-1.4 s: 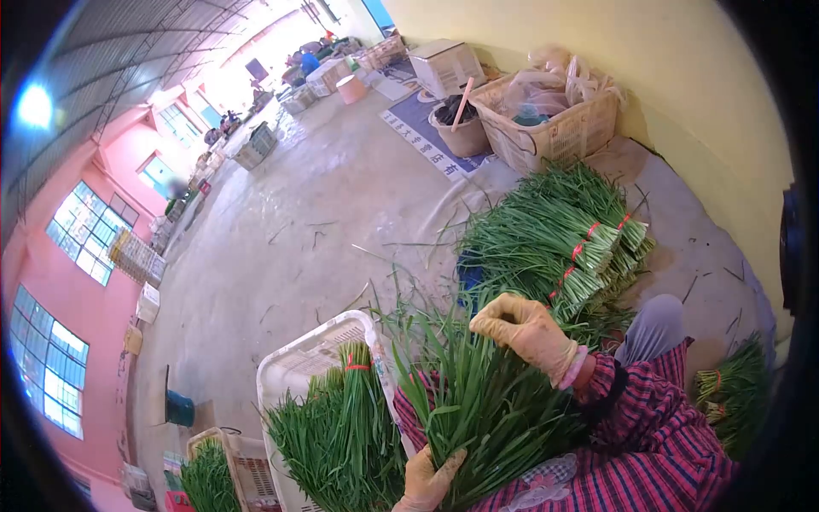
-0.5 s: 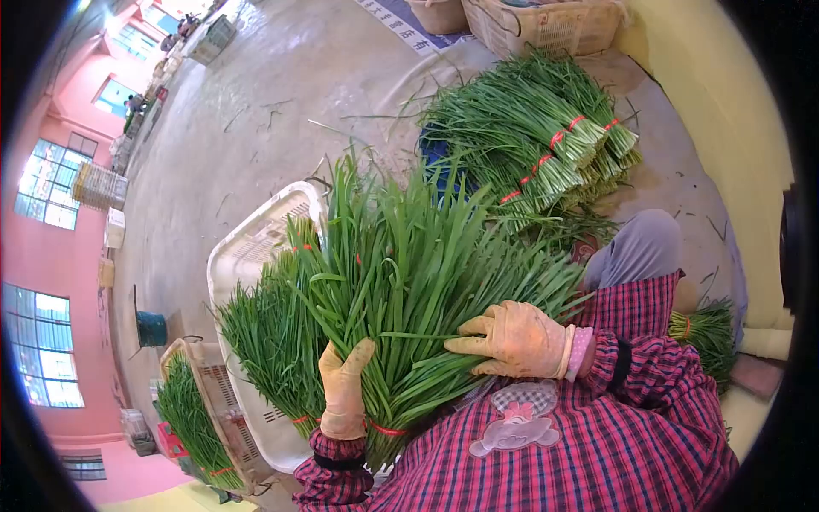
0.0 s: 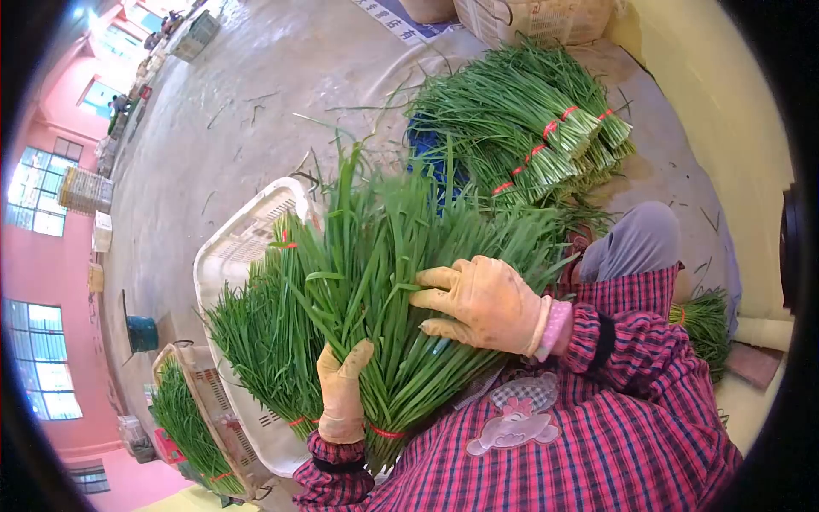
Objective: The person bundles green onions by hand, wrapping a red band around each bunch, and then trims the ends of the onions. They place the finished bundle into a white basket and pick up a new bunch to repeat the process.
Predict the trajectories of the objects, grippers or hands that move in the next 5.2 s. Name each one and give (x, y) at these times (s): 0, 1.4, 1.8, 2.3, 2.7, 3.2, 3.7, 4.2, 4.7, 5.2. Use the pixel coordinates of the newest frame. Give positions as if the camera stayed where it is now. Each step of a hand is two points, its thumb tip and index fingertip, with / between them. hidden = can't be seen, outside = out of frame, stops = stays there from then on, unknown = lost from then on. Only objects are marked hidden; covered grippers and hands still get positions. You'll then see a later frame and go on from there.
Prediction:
green onion bunch with red band: (399, 314) (398, 323) (421, 313) (417, 315) (426, 316) (409, 312) (434, 205) (449, 207) (444, 197) (445, 206)
left hand: (368, 342)/(361, 321) (357, 343)/(350, 326) (397, 350)/(351, 294) (384, 347)/(342, 306) (440, 391)/(376, 314) (369, 357)/(355, 319) (367, 251)/(376, 204) (423, 252)/(407, 221) (444, 254)/(404, 216) (424, 255)/(390, 223)
right hand: (428, 332)/(426, 304) (470, 387)/(444, 355) (452, 381)/(419, 331) (477, 383)/(443, 356) (482, 350)/(456, 315) (605, 248)/(583, 236) (464, 211)/(441, 188) (507, 217)/(485, 204) (471, 224)/(473, 194) (583, 119)/(563, 141)

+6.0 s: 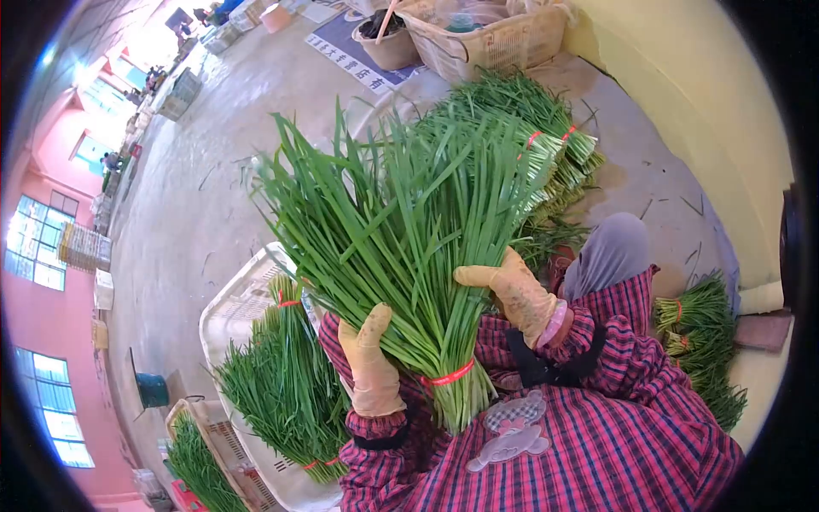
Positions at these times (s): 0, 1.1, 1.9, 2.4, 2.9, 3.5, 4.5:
green onion bunch with red band: (412, 262) (410, 254) (478, 240) (469, 240) (458, 255) (440, 242) (250, 388)
left hand: (384, 309)/(362, 279) (349, 237)/(378, 222) (512, 294)/(474, 221) (505, 278)/(479, 236) (463, 328)/(401, 228) (476, 278)/(455, 239) (245, 366)/(225, 358)
right hand: (457, 273)/(455, 238) (486, 316)/(453, 297) (492, 279)/(461, 210) (464, 290)/(459, 195) (463, 291)/(443, 201) (446, 278)/(451, 178) (465, 319)/(453, 301)

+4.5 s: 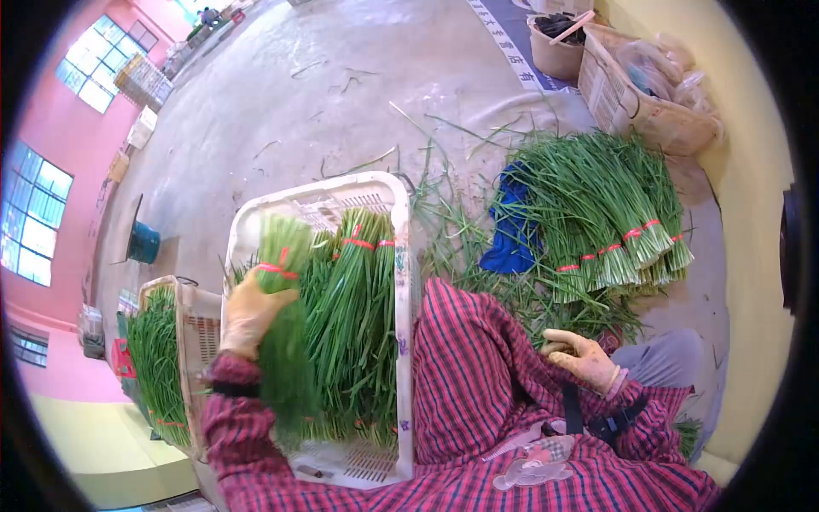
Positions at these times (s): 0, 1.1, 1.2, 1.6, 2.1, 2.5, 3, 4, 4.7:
green onion bunch with red band: (284, 320) (331, 281) (336, 280) (333, 284) (331, 288) (328, 278) (320, 269) stops
left hand: (294, 294)/(268, 271) (340, 248)/(304, 228) (350, 248)/(316, 226) (349, 248)/(317, 233) (346, 234)/(321, 241) (340, 232)/(325, 234) (336, 233)/(324, 233) (325, 229)/(319, 229) (326, 230)/(322, 233)
right hand: (555, 358)/(548, 334) (554, 358)/(549, 339) (553, 358)/(548, 339) (544, 357)/(540, 338) (527, 293)/(521, 275) (345, 226)/(339, 216) (336, 222)/(332, 206) (338, 214)/(344, 211) (388, 93)/(387, 86)

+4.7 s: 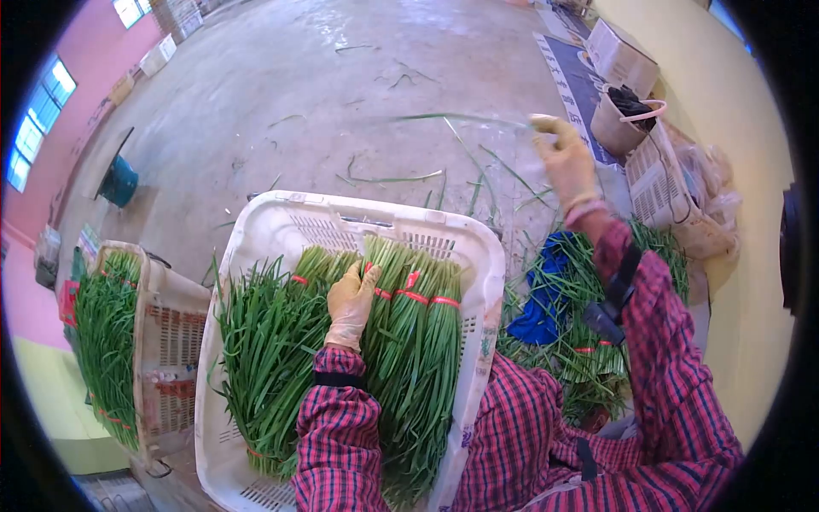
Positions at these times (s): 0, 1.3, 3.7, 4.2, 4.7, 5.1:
green onion bunch with red band: (374, 328) (371, 326) (357, 358) stops
green onion bunch with red band: (635, 294) (635, 294) hidden (620, 338) (619, 370) (622, 369)
right hand: (530, 134)/(529, 125) (389, 269)/(391, 266) unknown

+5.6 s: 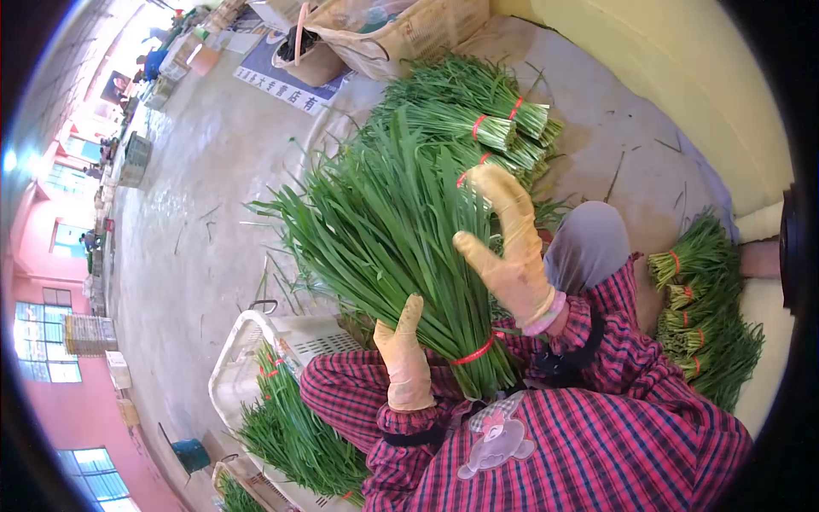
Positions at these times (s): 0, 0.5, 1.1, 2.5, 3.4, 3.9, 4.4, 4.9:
green onion bunch with red band: (412, 262) (410, 270) (416, 264) (393, 242) (405, 239) (401, 242) (331, 261) (337, 323)
left hand: (415, 299)/(405, 286) (410, 304)/(401, 287) (413, 301)/(403, 286) (409, 284)/(394, 270) (395, 286)/(378, 268) (386, 287)/(366, 275) (291, 287)/(274, 268) (299, 368)/(275, 330)
right hand: (461, 242)/(466, 191) (428, 267)/(414, 235) (419, 252)/(417, 241) (432, 276)/(427, 223) (437, 251)/(429, 240) (445, 206)/(443, 199) (506, 111)/(498, 103) (468, 220)/(445, 200)

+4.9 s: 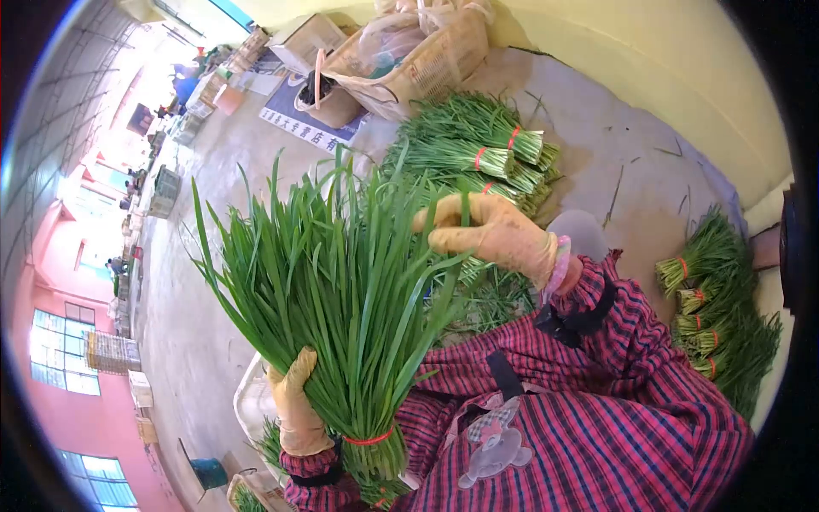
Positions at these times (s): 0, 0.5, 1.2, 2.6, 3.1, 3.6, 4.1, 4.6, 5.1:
green onion bunch with red band: (343, 320) (358, 331) (345, 322) (389, 270) (364, 283) (417, 279) (387, 298) (386, 294) (376, 298)
left hand: (310, 352)/(293, 325) (324, 361)/(312, 336) (307, 341)/(302, 314) (360, 299)/(349, 285) (336, 302)/(334, 290) (285, 331)/(279, 310) (377, 310)/(412, 293) (376, 303)/(409, 293) (369, 310)/(401, 297)
right hand: (437, 233)/(421, 220) (421, 289)/(423, 288) (486, 202)/(478, 200) (416, 281)/(415, 260) (426, 333)/(422, 284) (449, 294)/(433, 313) (420, 317)/(415, 324) (414, 298)/(404, 291) (411, 271)/(408, 268)

